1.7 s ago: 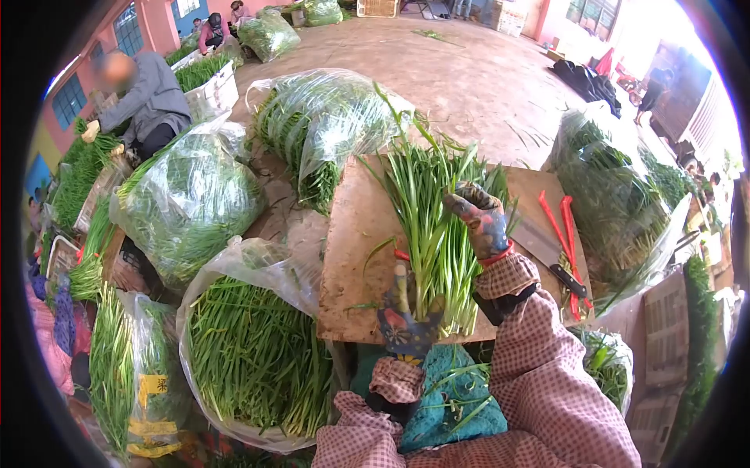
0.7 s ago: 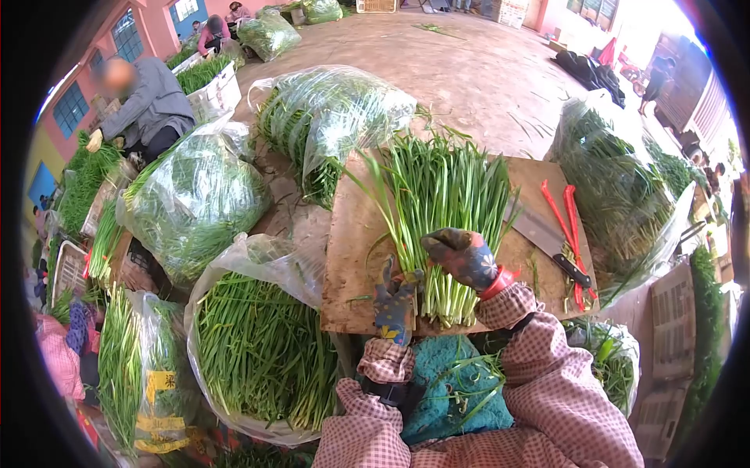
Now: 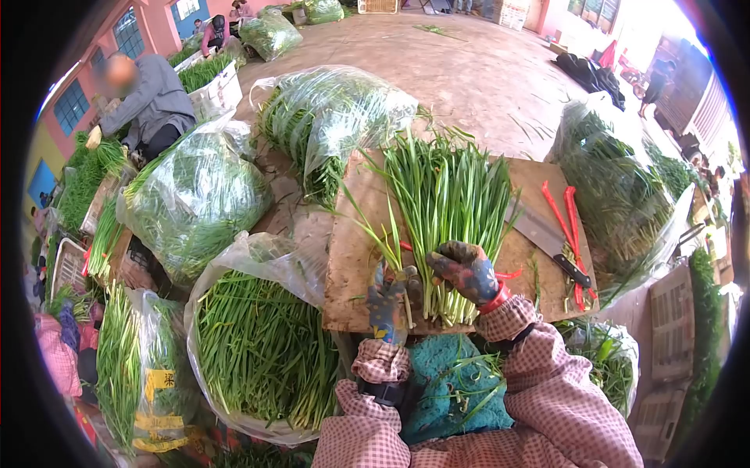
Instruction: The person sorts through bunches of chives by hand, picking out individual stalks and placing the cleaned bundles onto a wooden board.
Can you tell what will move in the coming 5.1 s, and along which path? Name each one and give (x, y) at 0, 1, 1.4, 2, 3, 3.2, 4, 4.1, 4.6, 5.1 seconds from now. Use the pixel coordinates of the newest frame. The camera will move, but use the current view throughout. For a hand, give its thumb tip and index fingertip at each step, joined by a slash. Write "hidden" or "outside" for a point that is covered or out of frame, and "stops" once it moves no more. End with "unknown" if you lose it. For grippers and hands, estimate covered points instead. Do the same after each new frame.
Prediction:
few chive stalks: (387, 243) (391, 244) (421, 203) hidden hidden hidden hidden hidden hidden hidden
large bunch of chives: hidden hidden hidden hidden hidden hidden (314, 370) (314, 368) (286, 374) (278, 396)
left hand: (407, 273)/(396, 257) (408, 287)/(399, 258) (454, 265)/(430, 240) (442, 294)/(419, 264) (260, 423)/(241, 410) (312, 417)/(287, 396) (332, 418)/(305, 395) (328, 416)/(304, 394) (293, 422)/(277, 397) (313, 458)/(302, 426)
right hand: (431, 256)/(430, 257) (512, 326)/(510, 326) (541, 373)/(539, 377) (502, 336)/(502, 324) (388, 427)/(375, 424) (382, 439)/(369, 431) (377, 432)/(365, 424) (378, 432)/(367, 424) (338, 441)/(329, 431) (335, 436)/(320, 417)

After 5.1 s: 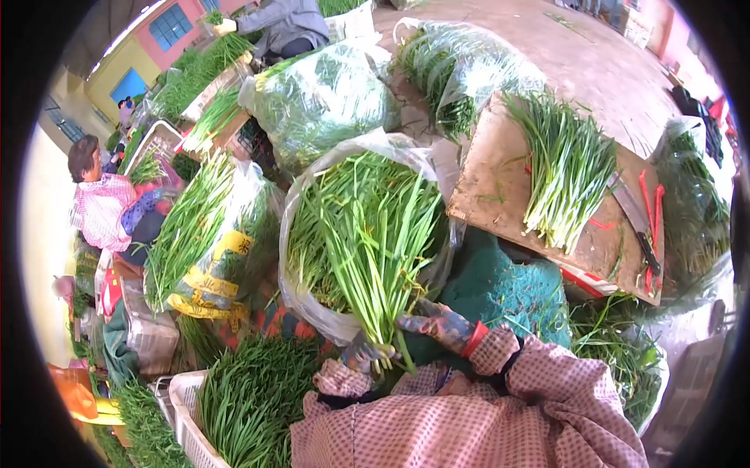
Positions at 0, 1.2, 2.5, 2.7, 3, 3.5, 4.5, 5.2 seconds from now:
large bunch of chives: (377, 263) (448, 247) (391, 247) (382, 246) (378, 246) (360, 246) (451, 238) (683, 282)
left hand: (383, 338)/(383, 305) (415, 356)/(386, 312) (402, 333)/(396, 311) (404, 331)/(398, 314) (394, 320)/(386, 309) (376, 309)/(377, 297) (409, 326)/(394, 299) (628, 352)/(631, 330)
right hand: (417, 319)/(406, 300) (461, 327)/(428, 315) (437, 302)/(428, 277) (418, 290)/(411, 265) (419, 293)/(416, 288) (430, 313)/(422, 312) (473, 282)/(439, 266) (576, 406)/(577, 384)

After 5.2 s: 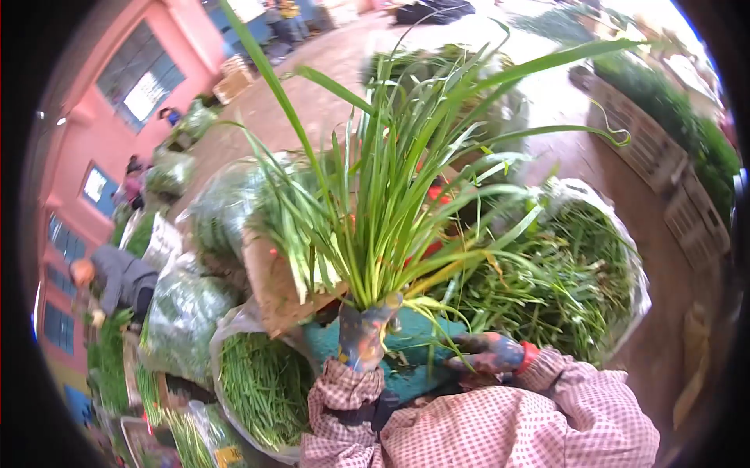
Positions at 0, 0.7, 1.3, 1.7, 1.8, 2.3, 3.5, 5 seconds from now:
large bunch of chives: (387, 199) (454, 171) (571, 217) (544, 258) (549, 259) (562, 266) stops
left hand: (384, 313)/(382, 291) (461, 271)/(457, 257) (532, 282)/(533, 273) (517, 294)/(522, 290) (519, 297)/(522, 293) (505, 304)/(504, 290) (495, 293)/(509, 292) (500, 306)/(502, 300)
right hand: (456, 357)/(446, 339) (524, 300)/(510, 282) (568, 244)/(552, 241) (544, 301)/(543, 310) (539, 309)/(536, 316) (592, 331)/(581, 333) (574, 334)/(578, 330) (566, 312)/(561, 311)

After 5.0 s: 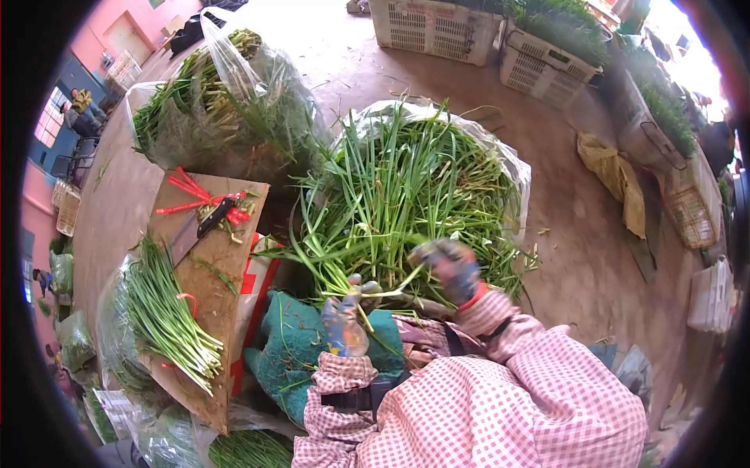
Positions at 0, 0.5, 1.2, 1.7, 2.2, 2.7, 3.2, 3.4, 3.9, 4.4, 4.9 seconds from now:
small bunch of cleaned chives: (328, 269) (234, 266) (267, 287) (283, 281) (328, 253) (330, 253) (326, 253) (321, 250) (299, 262) (298, 263) (280, 259)
left hand: (352, 289)/(353, 279) (256, 308)/(266, 276) (291, 311)/(299, 291) (315, 305)/(329, 290) (355, 275)/(359, 269) (351, 281)/(357, 276) (355, 279)/(359, 280) (357, 275)/(359, 277) (316, 277)/(330, 270) (309, 287)/(324, 273) (317, 296)/(325, 282)
right hand: (429, 248)/(424, 249) (393, 276)/(407, 281) (368, 273)/(388, 268) (406, 258)/(410, 267) (392, 304)/(390, 303) (386, 274)/(382, 275) (371, 260)/(361, 265) (370, 253)/(360, 255) (499, 173)/(491, 174) (398, 272)/(407, 273) (422, 248)/(423, 246)

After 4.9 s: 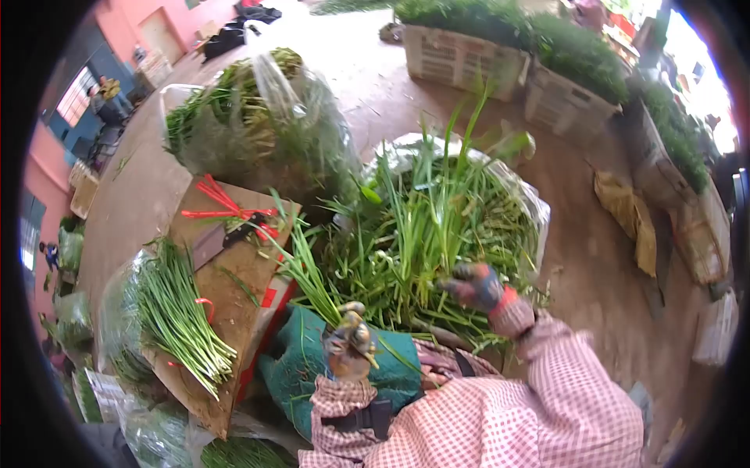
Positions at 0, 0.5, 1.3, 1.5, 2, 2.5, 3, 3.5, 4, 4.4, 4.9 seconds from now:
small bunch of cleaned chives: (312, 278) (361, 262) (370, 269) (368, 269) (345, 274) (314, 273) (301, 281) (317, 282) (376, 278) (319, 284) (330, 280)
left hand: (344, 317)/(353, 304) (392, 296)/(391, 289) (389, 303)/(398, 304) (385, 297)/(391, 296) (368, 301)/(378, 290) (349, 296)/(361, 293) (308, 313)/(322, 286) (341, 311)/(350, 296) (393, 306)/(387, 303) (352, 299)/(347, 287) (361, 309)/(353, 290)
right hand: (446, 280)/(446, 278) (429, 322)/(426, 310) (423, 305)/(401, 297) (419, 285)/(411, 285) (459, 277)/(447, 277) (483, 249)/(480, 258) (402, 284)/(414, 290) (438, 297)/(438, 299) (411, 339)/(414, 342) (454, 297)/(446, 301) (390, 340)/(375, 312)

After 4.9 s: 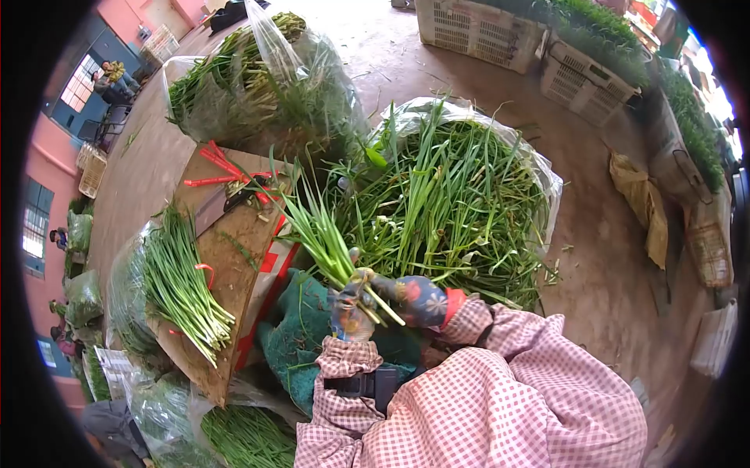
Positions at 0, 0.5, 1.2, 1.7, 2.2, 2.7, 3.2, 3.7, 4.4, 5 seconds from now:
small bunch of cleaned chives: (326, 243) (291, 230) (357, 226) (336, 235) (326, 233) (338, 231) (287, 238) (291, 235) (355, 238) (355, 231)
left hand: (356, 274)/(350, 254) (321, 282)/(331, 252) (389, 267)/(389, 254) (374, 264)/(368, 248) (367, 271)/(358, 245) (375, 276)/(367, 259) (314, 273)/(319, 244) (319, 281)/(331, 255) (382, 279)/(391, 274) (383, 278)/(393, 273)
right hand: (387, 309)/(371, 279) (418, 251)/(433, 266) (437, 277)/(448, 284) (457, 304)/(465, 303) (396, 313)/(394, 316) (388, 296)/(385, 297) (414, 270)/(416, 280) (413, 262)/(412, 272) (397, 312)/(391, 318) (395, 281)/(389, 288)

